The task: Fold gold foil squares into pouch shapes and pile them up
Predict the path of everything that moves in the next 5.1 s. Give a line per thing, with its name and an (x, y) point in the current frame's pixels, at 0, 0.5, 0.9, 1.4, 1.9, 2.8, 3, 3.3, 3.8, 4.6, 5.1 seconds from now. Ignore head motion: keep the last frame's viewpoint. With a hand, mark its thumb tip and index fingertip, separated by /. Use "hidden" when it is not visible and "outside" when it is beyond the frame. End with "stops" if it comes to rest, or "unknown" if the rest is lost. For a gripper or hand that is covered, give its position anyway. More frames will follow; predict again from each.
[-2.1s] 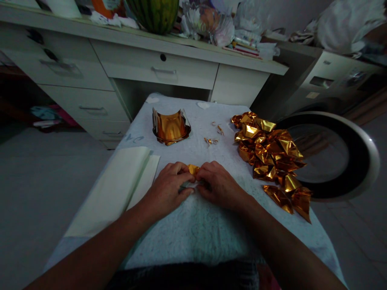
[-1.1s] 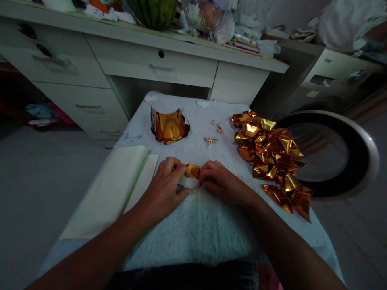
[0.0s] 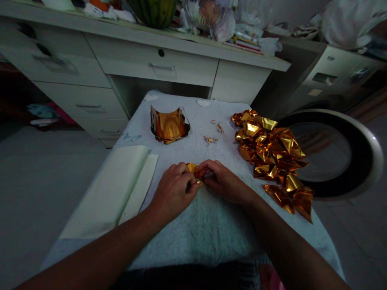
right hand: (206, 180)/(197, 174) (208, 179)/(199, 179) (207, 180)/(201, 184) (202, 183)/(201, 184) (201, 184)/(201, 184) (198, 185)/(201, 184) (200, 184)/(201, 184) (199, 184)/(201, 184) (199, 183)/(201, 184) (200, 181)/(198, 179) (202, 181)/(197, 178)

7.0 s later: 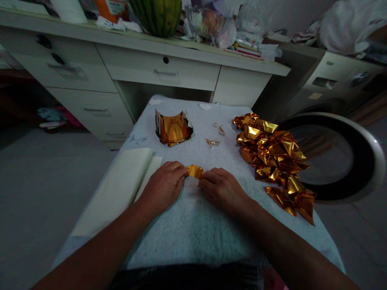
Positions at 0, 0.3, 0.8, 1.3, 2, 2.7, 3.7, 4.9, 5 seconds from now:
left hand: (183, 176)/(190, 177) (188, 184)/(193, 179) (191, 182)/(193, 181) (190, 184)/(194, 185) (190, 185)/(193, 188) (190, 181)/(186, 184) (187, 179)/(183, 182) (187, 182)/(190, 184) (186, 182)/(190, 183)
right hand: (203, 186)/(202, 188) (213, 181)/(207, 183) (208, 182)/(206, 186) (209, 181)/(203, 184) (210, 185)/(207, 188) (206, 181)/(208, 185) (204, 177)/(212, 183) (191, 181)/(199, 179) (190, 181)/(198, 179)

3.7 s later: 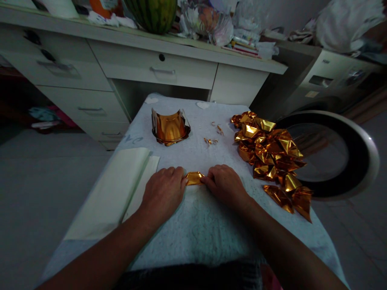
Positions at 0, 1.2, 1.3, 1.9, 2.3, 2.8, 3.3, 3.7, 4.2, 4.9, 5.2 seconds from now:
left hand: (185, 178)/(181, 182) (185, 181)/(188, 183) (183, 182)/(188, 183) (178, 181)/(188, 181) (178, 179)/(189, 181) (181, 187)/(188, 182) (188, 181)/(191, 177) (189, 178)/(191, 176) (184, 173)/(192, 171) (183, 173)/(187, 176) (184, 173)/(188, 172)
right hand: (202, 176)/(210, 182) (188, 180)/(196, 179) (188, 181)/(196, 178) (202, 178)/(205, 168) (210, 180)/(209, 166) (204, 183)/(203, 178) (200, 180)/(199, 180) (200, 179)/(199, 180) (205, 172)/(203, 174) (203, 178)/(199, 175) (203, 178)/(199, 169)

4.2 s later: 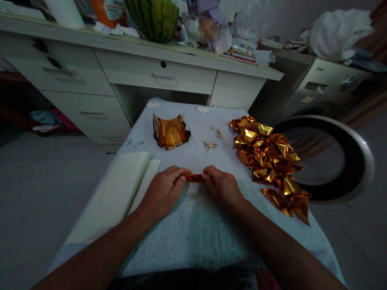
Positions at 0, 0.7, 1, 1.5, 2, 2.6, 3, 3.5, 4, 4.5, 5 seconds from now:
gold foil sheet: (194, 177) (193, 179) (193, 180) (193, 183) (197, 179) (200, 181) (201, 185) (200, 185) (200, 177) (198, 179) (196, 179)
left hand: (184, 177)/(192, 175) (184, 177)/(187, 180) (184, 177)/(188, 175) (183, 177)/(187, 179) (188, 179)/(187, 178) (190, 181)/(189, 181) (193, 187)/(189, 186) (192, 185)/(188, 185) (186, 183)/(194, 186) (190, 181)/(190, 180) (187, 175)/(189, 176)
right hand: (204, 176)/(203, 178) (203, 182)/(199, 179) (203, 182)/(199, 173) (208, 183)/(205, 186) (214, 184)/(210, 177) (216, 186)/(214, 181) (214, 189)/(211, 183) (212, 184)/(211, 183) (209, 174)/(209, 173) (207, 174)/(206, 177) (204, 177)/(202, 178)

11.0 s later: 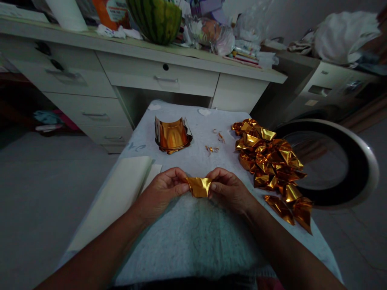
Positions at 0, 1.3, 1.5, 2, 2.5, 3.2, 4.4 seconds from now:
left hand: (190, 186)/(185, 185) (190, 191)/(196, 197) (193, 198)/(201, 197) (191, 182)/(193, 184) (191, 181)/(195, 181) (192, 181)/(196, 182) (192, 184)/(197, 184)
right hand: (211, 186)/(211, 183) (212, 175)/(210, 175) (209, 178)/(211, 182) (208, 182)/(207, 182) (207, 182)/(204, 183) stops

